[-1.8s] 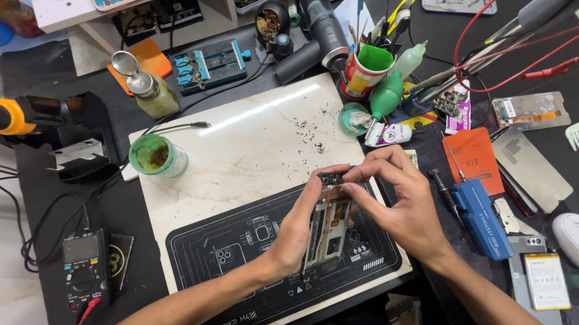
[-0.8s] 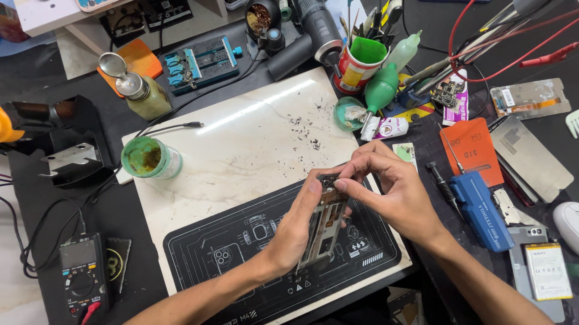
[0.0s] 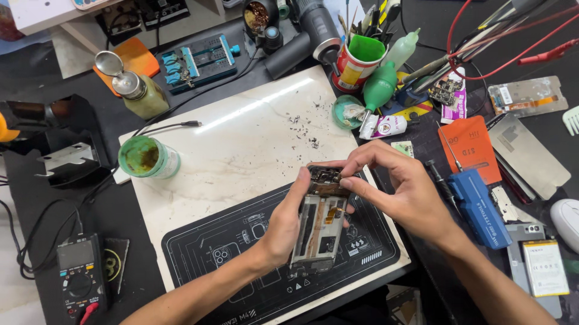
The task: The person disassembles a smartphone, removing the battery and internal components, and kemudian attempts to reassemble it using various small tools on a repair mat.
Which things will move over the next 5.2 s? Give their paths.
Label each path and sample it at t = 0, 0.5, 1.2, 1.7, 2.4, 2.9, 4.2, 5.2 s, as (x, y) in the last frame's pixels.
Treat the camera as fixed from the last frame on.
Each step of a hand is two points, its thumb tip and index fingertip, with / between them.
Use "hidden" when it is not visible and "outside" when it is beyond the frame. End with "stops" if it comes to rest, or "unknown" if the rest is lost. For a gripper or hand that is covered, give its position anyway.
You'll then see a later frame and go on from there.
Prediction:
smartphone frame with screen: (319, 219) (318, 221) (313, 217) (334, 216) (469, 242) (403, 216) (309, 196) (295, 195)
phone motherboard: (327, 181) (331, 177) (357, 169) (476, 168) (543, 253) (535, 244) stops
left hand: (302, 170)/(348, 177) (296, 165)/(345, 169) (281, 161)/(329, 153) (314, 158)/(355, 156) (483, 178)/(516, 200) (391, 153)/(425, 157) (287, 157)/(325, 154) (265, 139)/(311, 150)
right hand: (347, 186)/(347, 175) (355, 181)/(355, 153) (360, 180)/(376, 171) (496, 191)/(502, 163) (578, 249)/(563, 227) (420, 236)/(413, 223) (340, 212)/(349, 211) (381, 60)/(385, 46)

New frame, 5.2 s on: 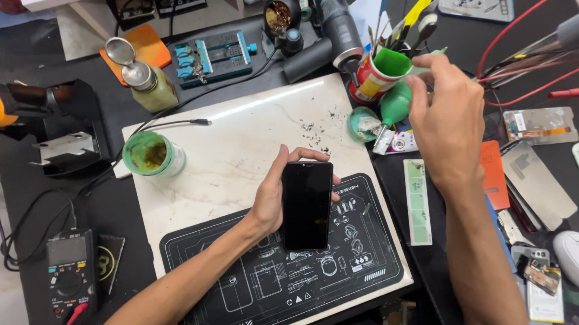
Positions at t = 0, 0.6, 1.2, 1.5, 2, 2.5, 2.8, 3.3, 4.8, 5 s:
flat metal pry tool with black handle: hidden hidden hidden (416, 51) (461, 35) (336, 142) (339, 143) (343, 151) (321, 169) (323, 167)
left hand: (282, 145)/(328, 160) (308, 156)/(332, 158) (276, 141)/(328, 160) (282, 142)/(332, 158) (291, 145)/(327, 156) (287, 142)/(321, 151) (287, 142)/(325, 150) (287, 142)/(324, 151) (283, 143)/(316, 150) (283, 145)/(318, 151)
right hand: (413, 76)/(419, 62) (413, 63)/(417, 59) (424, 55)/(425, 43) (423, 49)/(423, 47) (494, 80)/(475, 80) (324, 155)/(335, 125) (331, 154)/(328, 149) (324, 164)/(319, 143) (301, 184)/(295, 176) (304, 182)/(298, 172)

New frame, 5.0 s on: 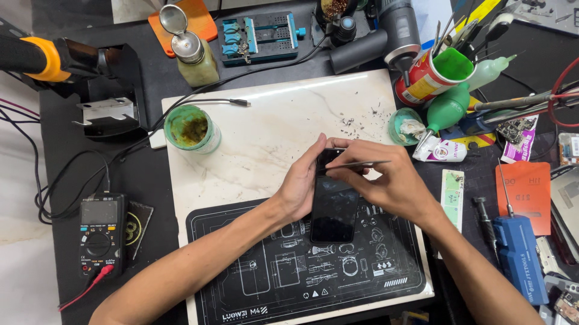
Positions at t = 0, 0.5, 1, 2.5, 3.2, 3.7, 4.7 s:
smartphone frame with screen: (335, 196) (334, 196) (334, 196) (355, 213) (347, 213) (357, 228) (362, 234)
flat metal pry tool with black handle: (356, 164) (355, 166) (352, 171) (386, 112) stops
black precision screwdriver: (488, 227) (488, 227) (488, 227) (502, 215) (429, 194) (374, 197) (363, 204)
left hand: (320, 136)/(354, 147) (318, 135)/(350, 149) (318, 134)/(347, 145) (382, 286)/(414, 241) (383, 280)/(409, 244) (318, 182)/(328, 180) (344, 206)/(356, 190)
right hand: (337, 177)/(333, 166) (336, 178)/(331, 169) (340, 181)/(334, 170) (481, 219)/(498, 214) (426, 197)/(436, 182) (366, 199)/(387, 186) (351, 198)/(356, 190)

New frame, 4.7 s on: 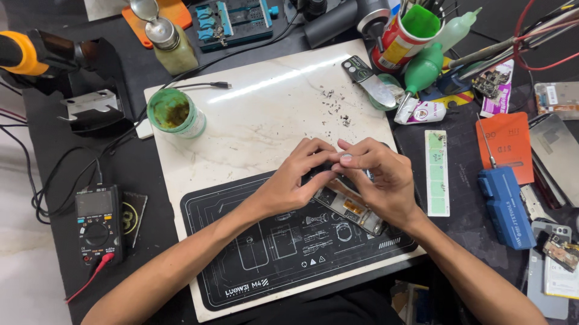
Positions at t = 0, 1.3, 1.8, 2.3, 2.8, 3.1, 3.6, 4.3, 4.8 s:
black precision screwdriver: (340, 161) (339, 162) (344, 159) (342, 161) (337, 160) (353, 155) (515, 128) (576, 133) (569, 129)
left hand: (333, 178)/(343, 161) (330, 184)/(329, 151) (330, 185)/(339, 155) (325, 176)/(325, 166) (318, 168)/(324, 154) (327, 182)/(329, 164) (333, 175)/(329, 170) (463, 196)/(462, 185) (428, 195)/(457, 191)
right hand: (338, 168)/(340, 158) (334, 181)/(352, 161) (339, 167)/(350, 154) (339, 173)/(347, 159) (338, 174)/(345, 156) (357, 165)/(368, 146) (483, 133)/(487, 110) (523, 135)/(535, 115) (521, 131)/(533, 110)

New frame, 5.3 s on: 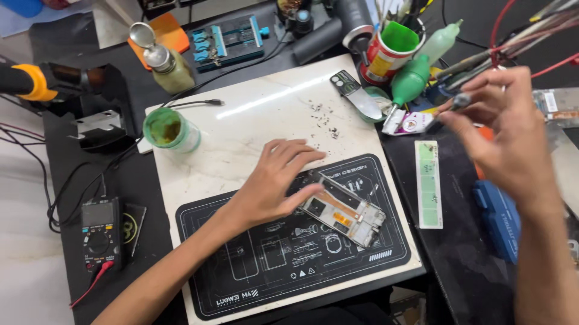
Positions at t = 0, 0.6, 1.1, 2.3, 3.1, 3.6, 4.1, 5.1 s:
black precision screwdriver: (447, 113) (336, 158) (334, 160) (331, 162) (330, 161) (333, 160) (332, 162) (328, 163)
left hand: (322, 192)/(322, 154) (309, 192)/(306, 156) (308, 192)/(313, 172) (307, 193)/(320, 172) stops
right hand: (445, 116)/(475, 91) (342, 166)/(350, 155) (342, 167)/(350, 155) (333, 168)/(336, 158) (336, 167)/(339, 157) (345, 164)/(348, 153) (341, 167)/(346, 156) (340, 166)/(343, 155)

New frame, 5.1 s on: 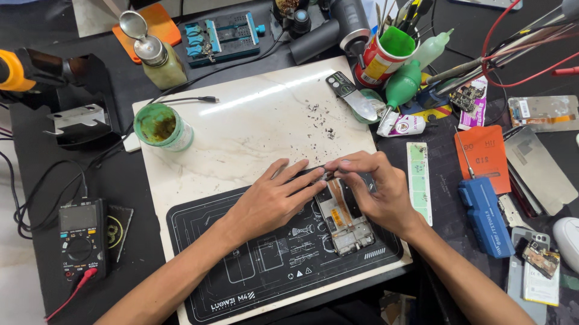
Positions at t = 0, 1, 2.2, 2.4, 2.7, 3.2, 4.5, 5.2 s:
black precision screwdriver: (333, 172) (336, 174) (336, 171) (334, 174) (337, 172) (335, 173) (340, 172) (345, 175)
left hand: (308, 202)/(322, 181) (307, 202)/(322, 181) (309, 203)/(323, 183) (309, 203)/(321, 184) (309, 204)/(324, 183) (309, 203)/(324, 182) (311, 192)/(316, 176) (327, 193)/(332, 171)
right hand: (344, 175)/(348, 164) (335, 192)/(351, 177) (346, 178)/(348, 173) (330, 190)/(337, 177) (341, 179)/(346, 168) (342, 182)/(345, 173) (346, 181)/(346, 170) (350, 182)/(349, 175)

